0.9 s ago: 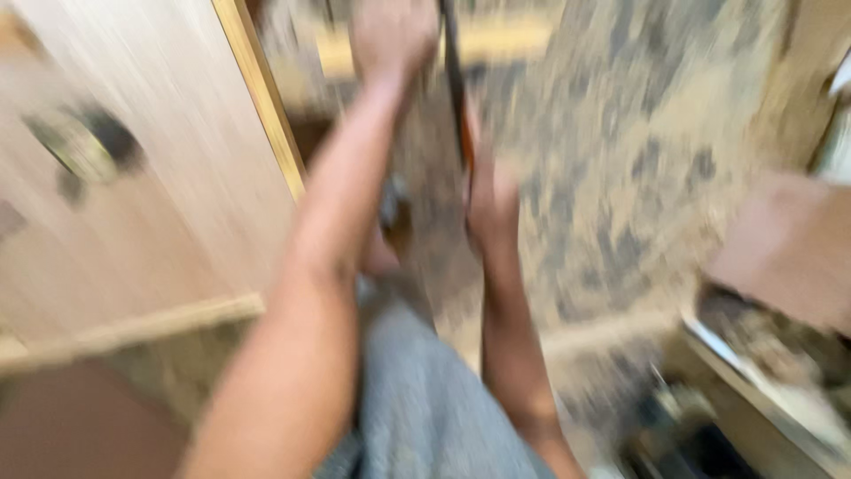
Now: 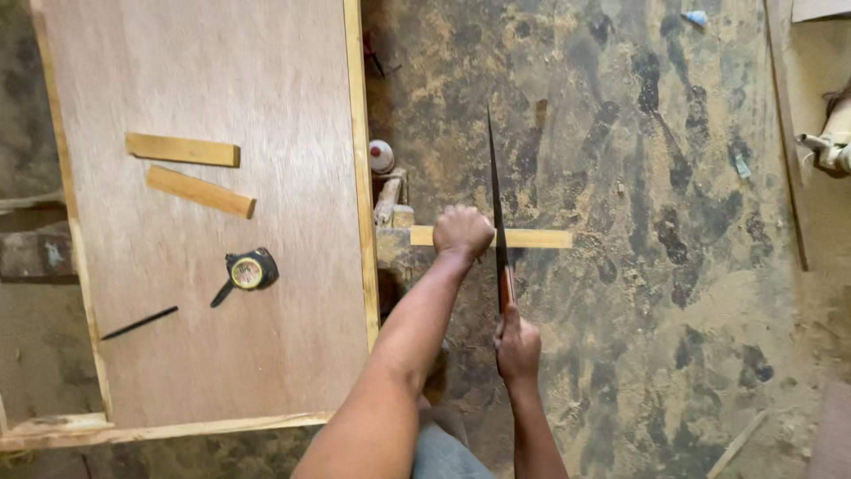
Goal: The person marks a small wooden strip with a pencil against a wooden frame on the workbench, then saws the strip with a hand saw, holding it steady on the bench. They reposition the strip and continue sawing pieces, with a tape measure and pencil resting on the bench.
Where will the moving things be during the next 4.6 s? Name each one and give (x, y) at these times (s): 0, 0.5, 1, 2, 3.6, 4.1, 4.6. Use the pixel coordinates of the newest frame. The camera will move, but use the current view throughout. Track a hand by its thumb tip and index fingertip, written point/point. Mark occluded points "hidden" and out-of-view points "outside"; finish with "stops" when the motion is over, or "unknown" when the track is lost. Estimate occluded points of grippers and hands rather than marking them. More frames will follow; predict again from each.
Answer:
hand saw with orange handle: (500, 226) (499, 236) (498, 236) (496, 262) (492, 290) (530, 356) (516, 305)
light wooden strip: (489, 238) (486, 238) (484, 233) (484, 234) hidden (464, 234) (425, 217)
left hand: (481, 217)/(475, 222) (479, 214)/(469, 219) (476, 207)/(469, 204) (472, 217)/(465, 222) unknown
right hand: (516, 307)/(502, 340) (517, 314)/(504, 347) (519, 314)/(503, 349) (514, 349)/(496, 383) (504, 332)/(498, 334) (552, 404)/(536, 434) (542, 347)/(528, 377)

